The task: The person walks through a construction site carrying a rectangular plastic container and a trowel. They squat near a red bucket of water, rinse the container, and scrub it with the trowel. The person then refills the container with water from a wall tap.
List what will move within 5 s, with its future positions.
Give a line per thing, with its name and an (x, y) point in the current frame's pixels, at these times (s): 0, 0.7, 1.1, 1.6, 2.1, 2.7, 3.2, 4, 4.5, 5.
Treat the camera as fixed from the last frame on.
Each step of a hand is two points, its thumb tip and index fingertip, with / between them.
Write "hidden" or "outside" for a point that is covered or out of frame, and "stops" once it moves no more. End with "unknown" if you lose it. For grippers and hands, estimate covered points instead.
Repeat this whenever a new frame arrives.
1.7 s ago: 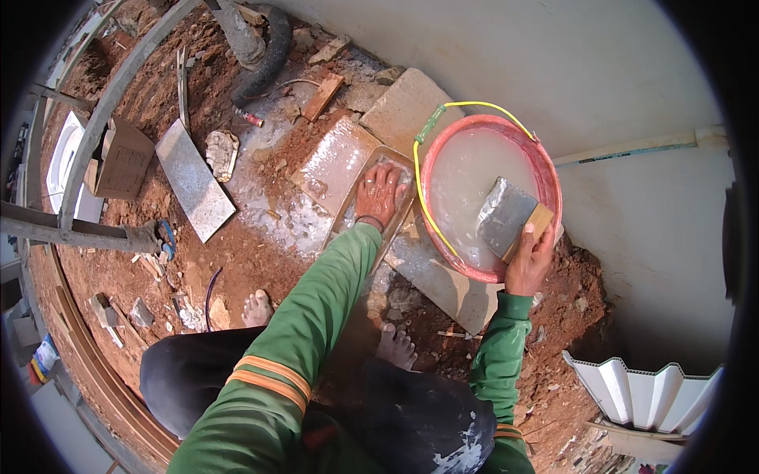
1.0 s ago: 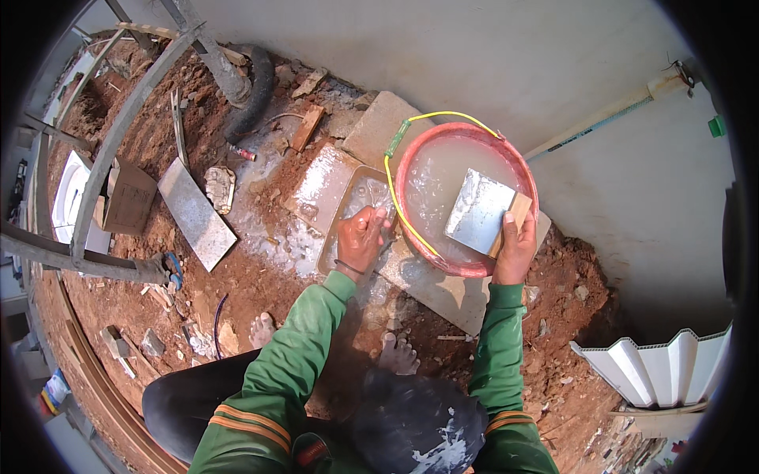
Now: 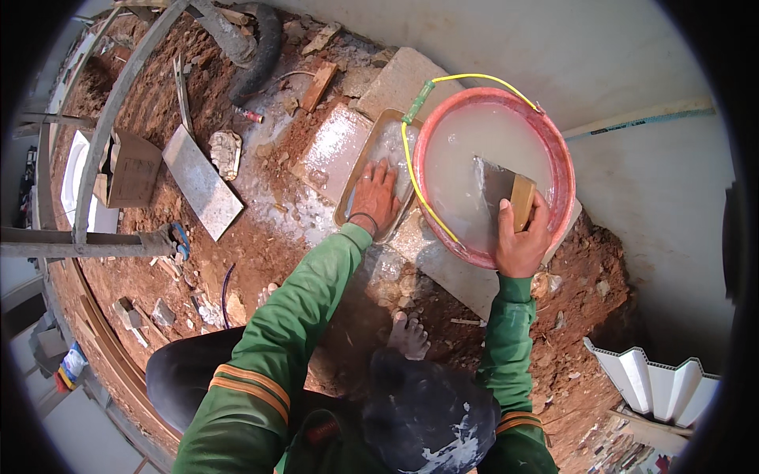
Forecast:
rectangular amber plastic container: (382, 173) (377, 180) (364, 184) (371, 194) (383, 181) (365, 203) (370, 197) stops
wide metal trowel with wooden grip: (505, 194) (508, 193) (397, 207) (387, 151) (340, 221) (363, 179) (374, 213) (375, 216) (336, 205) (357, 199)
left hand: (395, 195)/(394, 168) (377, 225)/(376, 212) (338, 231)/(318, 222) (327, 226)/(334, 219) (317, 221)/(341, 212) (308, 219)/(327, 213) (303, 205)/(324, 202) (305, 203)/(322, 207) (304, 202)/(323, 202) (308, 212)/(326, 204)
right hand: (507, 203)/(528, 187) (511, 198)/(533, 187) (398, 228)/(416, 207) (385, 164)/(391, 153) (354, 221)/(354, 213) (380, 175)/(366, 158) (384, 203)/(378, 201) (378, 202)/(376, 202) (343, 195)/(343, 196) (368, 203)/(357, 191)

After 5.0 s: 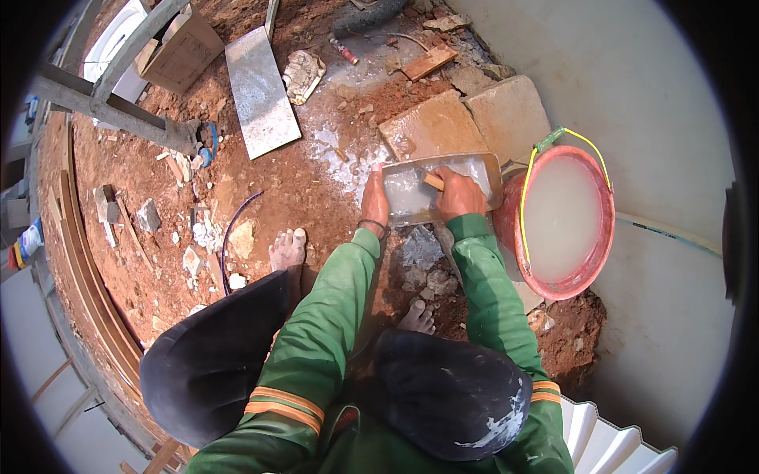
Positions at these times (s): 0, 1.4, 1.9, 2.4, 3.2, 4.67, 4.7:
rectangular amber plastic container: (434, 187) (425, 148) (440, 170) (426, 161) (430, 158) (438, 167) (440, 167)
wide metal trowel with wooden grip: (434, 182) (578, 238) (572, 204) (584, 245) (574, 244) (426, 186) (429, 187)
left hand: (370, 171)/(384, 171) (344, 127)/(359, 127) (448, 176)/(436, 142) (495, 165)/(486, 161) (486, 195)/(474, 193) (400, 169)/(385, 143) (399, 169)/(384, 143)
right hand: (442, 190)/(437, 176) (586, 239)/(596, 236) (599, 208)/(592, 193) (602, 249)/(600, 241) (583, 242)/(588, 237) (442, 182)/(444, 176) (440, 185)/(441, 180)

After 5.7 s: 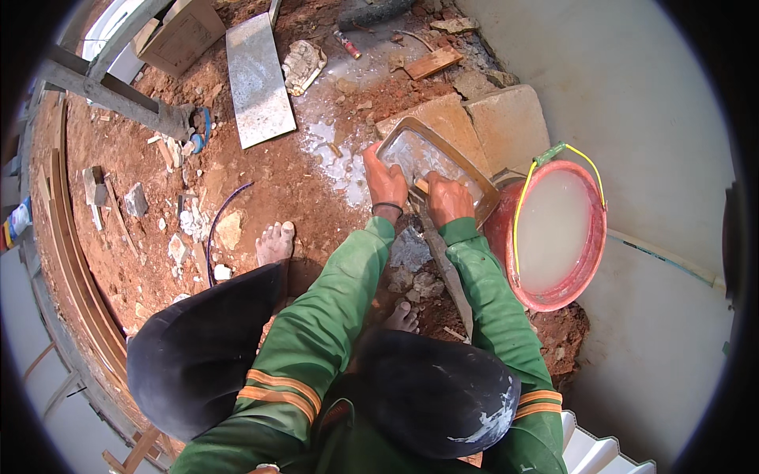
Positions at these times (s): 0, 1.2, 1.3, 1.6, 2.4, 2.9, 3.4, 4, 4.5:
rectangular amber plastic container: (435, 171) (502, 81) (496, 98) (453, 171) (455, 188) (562, 89) (658, 270) (659, 280) (660, 279)
wide metal trowel with wooden grip: (422, 188) (581, 258) (568, 248) (554, 221) (554, 224) (663, 289) hidden hidden hidden
left hand: (392, 167)/(377, 142) (503, 125)/(545, 119) (498, 128)/(533, 103) (470, 119)/(463, 96) (448, 175)/(434, 113) (535, 131)/(589, 93) (686, 241)/(662, 187) (686, 256)/(660, 201) (681, 251)/(659, 201)
right hand: (433, 187)/(435, 180) (596, 264)/(595, 259) (578, 246)/(579, 243) (577, 227)/(570, 214) (577, 231)/(572, 218) (654, 295)/(671, 286) unknown

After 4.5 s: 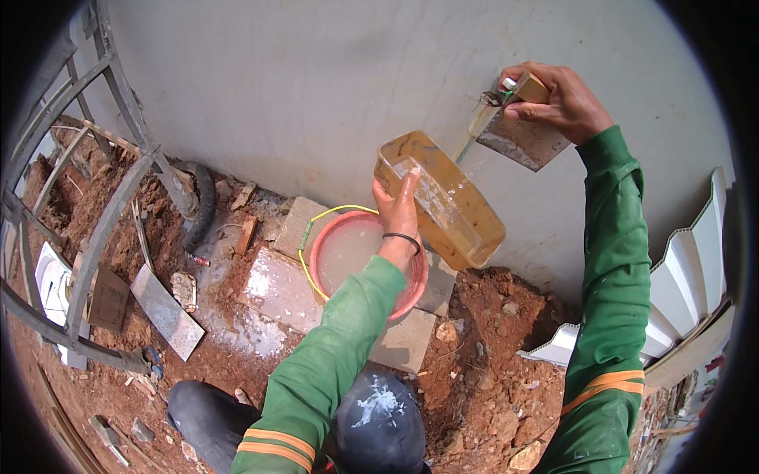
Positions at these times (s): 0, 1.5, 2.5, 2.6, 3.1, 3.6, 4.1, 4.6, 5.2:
rectangular amber plastic container: (440, 200) (427, 204) (431, 212) (430, 214) (408, 220) (161, 355) hidden hidden hidden
wide metal trowel with wooden grip: (525, 126) (522, 128) (520, 128) (518, 130) (513, 128) (544, 451) (402, 436) (138, 272) hidden
green tap with white lever: (509, 88) (514, 96) (511, 91) (509, 90) (507, 100) (506, 109) (506, 109) hidden hidden
left hand: (415, 173)/(387, 171) (396, 177)/(377, 182) (404, 185)/(383, 187) (405, 187)/(384, 189) (373, 205)/(361, 201) (106, 345)/(133, 325) unknown
right hand: (509, 115)/(510, 86) (516, 122)/(515, 95) (510, 112)/(510, 90) (505, 109)/(509, 88) (491, 98)/(514, 89) (535, 448)/(542, 432) (535, 391)/(525, 375) (125, 262)/(142, 252) unknown

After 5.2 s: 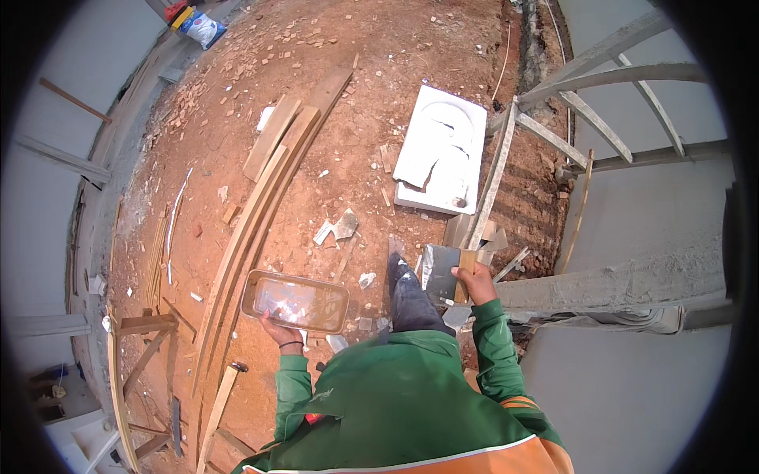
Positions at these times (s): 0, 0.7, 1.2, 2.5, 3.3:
rectangular amber plastic container: (295, 301) (283, 121) (277, 33) outside outside
wide metal trowel with wooden grip: (447, 274) (424, 82) hidden hidden outside
left hand: (266, 311)/(270, 300) (257, 125)/(263, 125) (257, 34)/(261, 38) outside outside
right hand: (455, 272)/(455, 273) (426, 82)/(430, 81) (408, 115)/(414, 130) outside outside

